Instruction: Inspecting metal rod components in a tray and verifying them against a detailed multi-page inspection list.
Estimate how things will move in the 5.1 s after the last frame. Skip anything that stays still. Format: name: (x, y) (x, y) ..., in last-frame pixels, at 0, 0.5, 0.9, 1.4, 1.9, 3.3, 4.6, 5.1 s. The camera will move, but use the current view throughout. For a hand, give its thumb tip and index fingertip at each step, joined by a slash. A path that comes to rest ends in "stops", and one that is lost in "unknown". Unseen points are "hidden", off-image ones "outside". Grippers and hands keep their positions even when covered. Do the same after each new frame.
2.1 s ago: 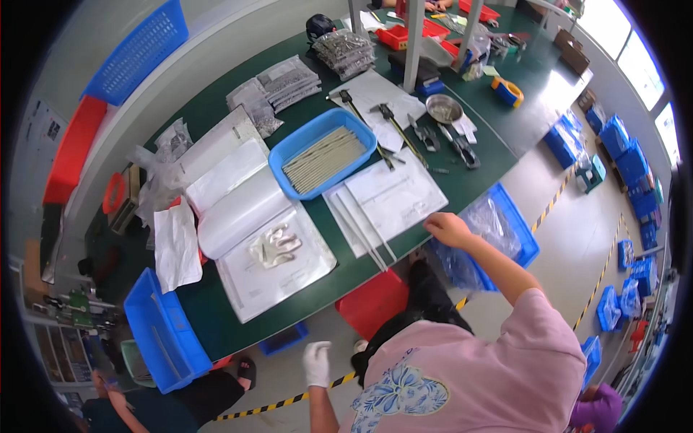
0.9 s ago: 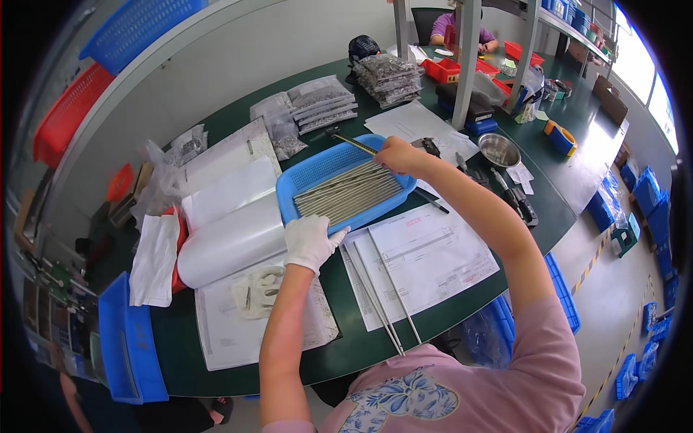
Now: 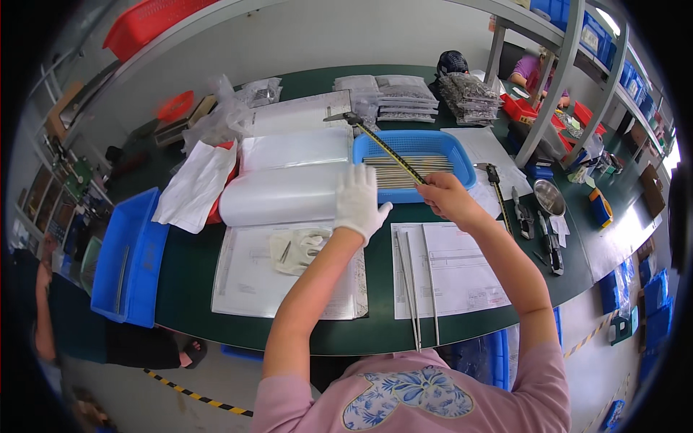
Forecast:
long digital caliper: (390, 152) (301, 169) (287, 171) (305, 165) stops
bunch of small paper slips: (559, 226) (559, 226) (559, 226) (559, 226) (559, 226) (561, 229) (580, 230) (583, 224)
small white paper slip: (485, 195) (485, 195) (485, 195) (473, 196) (472, 209) hidden hidden hidden
left hand: (389, 197)/(369, 173) (285, 193)/(282, 179) (296, 191)/(280, 177) (410, 200)/(401, 174) (401, 188)/(386, 186) (402, 183)/(385, 181) stops
right hand: (417, 188)/(421, 194) (289, 210)/(299, 211) (496, 206)/(497, 209) (476, 212)/(482, 203) (512, 182)/(515, 177) (561, 228)/(566, 231) (576, 241)/(578, 235) (578, 230)/(582, 225)

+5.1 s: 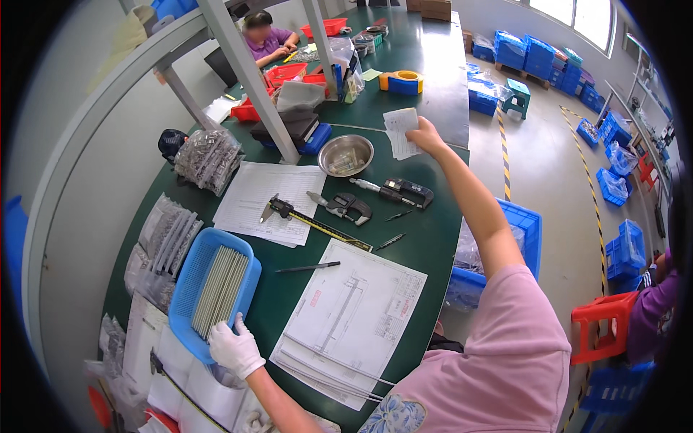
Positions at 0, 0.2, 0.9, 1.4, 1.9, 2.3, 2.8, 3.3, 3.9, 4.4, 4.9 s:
long digital caliper: (317, 225) (317, 225) (317, 225) (317, 225) (317, 225) (317, 225) (317, 225) (317, 225) (339, 206) (381, 208) (381, 211)
bunch of small paper slips: (403, 133) (382, 141) (352, 149) stops
steel bowl: (345, 156) (345, 156) (345, 156) (345, 133) stops
gray micrometer: (344, 207) (344, 207) (344, 207) (344, 207) (337, 204) (358, 201) (369, 162) (388, 174) stops
black digital micrometer: (401, 192) (401, 192) (401, 192) (401, 192) (401, 192) (415, 190) (419, 154) (408, 156) stops
small dark metal bits: (394, 229) (394, 229) (394, 229) (394, 229) (394, 229) (394, 229) (394, 229) (385, 216) (387, 201) (388, 189) (388, 189)
left hand: (236, 315)/(227, 330) (239, 318)/(229, 332) (242, 319)/(232, 331) (242, 319)/(232, 332) (239, 316)/(230, 328) (238, 316)/(229, 331) (237, 315)/(229, 330) (239, 312)/(229, 325) (243, 315)/(233, 327) (246, 317)/(229, 320) (251, 320)/(233, 319)
right hand: (405, 133)/(403, 123) (388, 137)/(389, 132) (357, 118)/(363, 110) (368, 132)/(370, 138) (343, 218)/(338, 190) (364, 214)/(358, 190) (375, 173)/(367, 156) (399, 215)/(390, 211) (363, 208)/(367, 200) (402, 216)/(407, 209) (303, 245)/(303, 229)

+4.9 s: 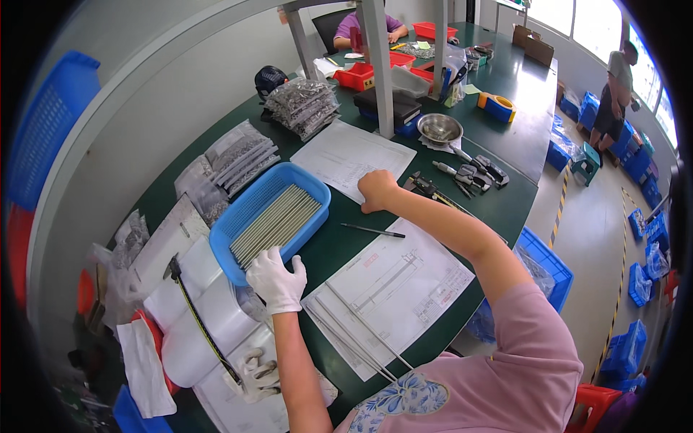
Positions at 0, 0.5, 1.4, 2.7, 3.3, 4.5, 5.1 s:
stack of printed forms: (352, 159) (340, 130) (278, 356) (330, 349) (370, 228) (345, 333) (346, 246)
handwritten inspection sheet: hidden hidden hidden hidden (319, 359) (279, 396) (323, 366)
left hand: (294, 257)/(276, 251) (298, 246)/(279, 240) (238, 406)/(216, 389) (262, 372)/(255, 356) (268, 383)/(257, 365) (261, 379)/(254, 363) (261, 379)/(251, 362)
right hand: (366, 209)/(371, 196) (372, 129)/(374, 126) (400, 318)/(391, 291) (371, 289)/(375, 279) (436, 199)/(429, 179) (388, 267)/(379, 250) (415, 218)/(403, 204)

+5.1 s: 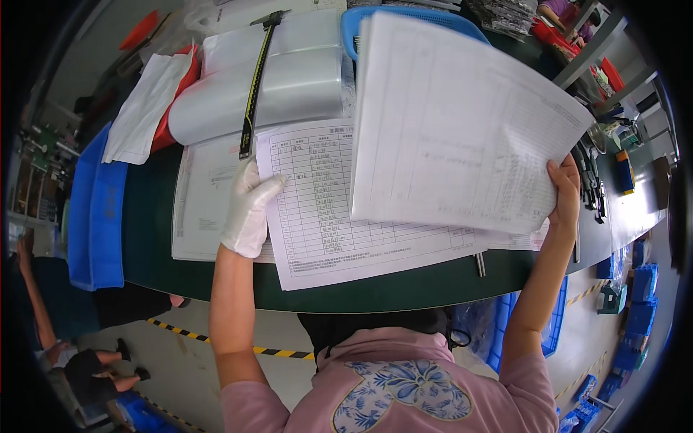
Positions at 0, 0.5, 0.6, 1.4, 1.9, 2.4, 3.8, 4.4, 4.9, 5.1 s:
stack of printed forms: (463, 130) (536, 149) (542, 171) (521, 156) stops
handwritten inspection sheet: (363, 216) (367, 200) (369, 200) (369, 202) (395, 129) (263, 108) (223, 125) (239, 127) (355, 131) (178, 83)
handwritten inspection sheet: hidden hidden hidden hidden (382, 213) (382, 213) hidden (364, 199) (401, 159) (253, 124)
stack of handwritten inspection sheets: (363, 216) (366, 200) (368, 200) (371, 204) hidden hidden hidden hidden hidden hidden
left hand: (281, 180)/(285, 154) (274, 179)/(277, 153) (276, 178)/(278, 150) (322, 287)/(310, 250) (260, 194)/(259, 177) (206, 166)/(190, 115) (196, 181)/(201, 146) (215, 197)/(221, 156) (304, 207)/(298, 193) (233, 171)/(226, 176)
right hand: (548, 163)/(546, 145) (582, 193)/(582, 184) (582, 203)/(587, 196) (477, 233)/(470, 227) (472, 231)/(475, 156) (460, 242)/(451, 182) unknown

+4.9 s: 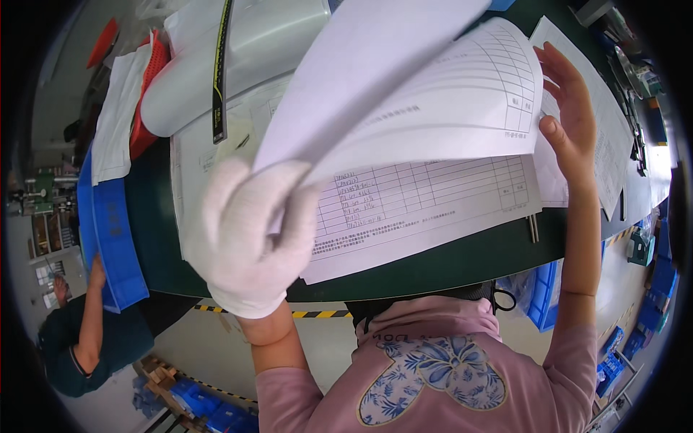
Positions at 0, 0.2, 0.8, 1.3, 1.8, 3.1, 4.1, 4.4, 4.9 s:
handwritten inspection sheet: (363, 70) (94, 93) (107, 159) (118, 176) (115, 182) (114, 196) (115, 191) (114, 189) (110, 201)
handwritten inspection sheet: (444, 108) (231, 91) (217, 114) (227, 117) (228, 117) (224, 122) (224, 121) (226, 120) (217, 124)
left hand: (310, 186)/(295, 174) (199, 169)/(191, 178) (167, 185)/(173, 194) (177, 186)/(178, 191) (175, 194)/(176, 193) (169, 206)/(170, 202) (167, 202)/(171, 197) (168, 199)/(173, 194) (161, 205)/(163, 204)
right hand: (532, 135)/(537, 68) (526, 192)/(522, 101) (525, 210)/(508, 115) (525, 209)/(510, 115) (525, 208)/(509, 115) (570, 110)/(552, 106) (549, 119)/(565, 133) (545, 138)/(569, 140) (538, 192)/(524, 123)

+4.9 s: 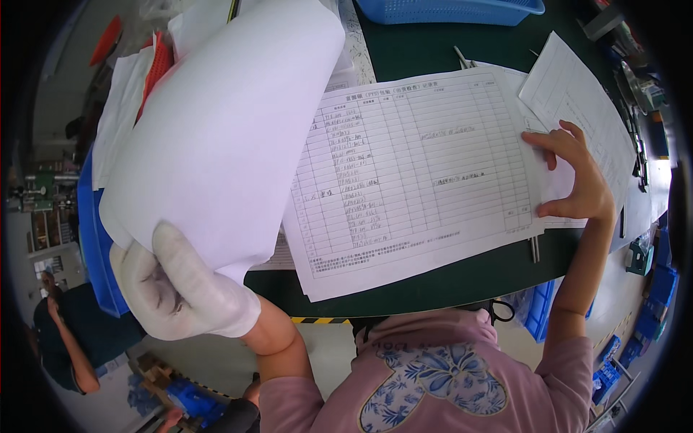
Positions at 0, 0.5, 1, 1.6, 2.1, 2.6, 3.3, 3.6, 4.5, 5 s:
handwritten inspection sheet: (115, 222) (133, 216) (154, 209) (155, 54) (306, 55) hidden hidden hidden hidden hidden
handwritten inspection sheet: (222, 135) (217, 140) (265, 110) (300, 57) (370, 61) hidden hidden hidden hidden hidden
handwritten inspection sheet: (409, 181) (409, 181) (422, 177) (429, 176) (400, 91) (217, 84) (224, 107) (221, 99) (212, 112) (227, 98)
left hand: (169, 227)/(170, 224) (151, 232)/(165, 236) (210, 224)/(209, 224) (279, 231)/(288, 199) (302, 208)/(299, 202) (200, 227)/(192, 222) (207, 240)/(195, 228) (198, 236)/(186, 224) (207, 237)/(198, 229) (208, 234)/(199, 223)
right hand: (539, 210)/(529, 141) (530, 215)/(522, 145) (525, 236)/(513, 158) (523, 190)/(522, 149) (572, 164)/(555, 91) (535, 149)/(538, 149) (533, 161)/(543, 165) (528, 197)/(534, 162) (537, 225)/(514, 167) (533, 222)/(512, 167)

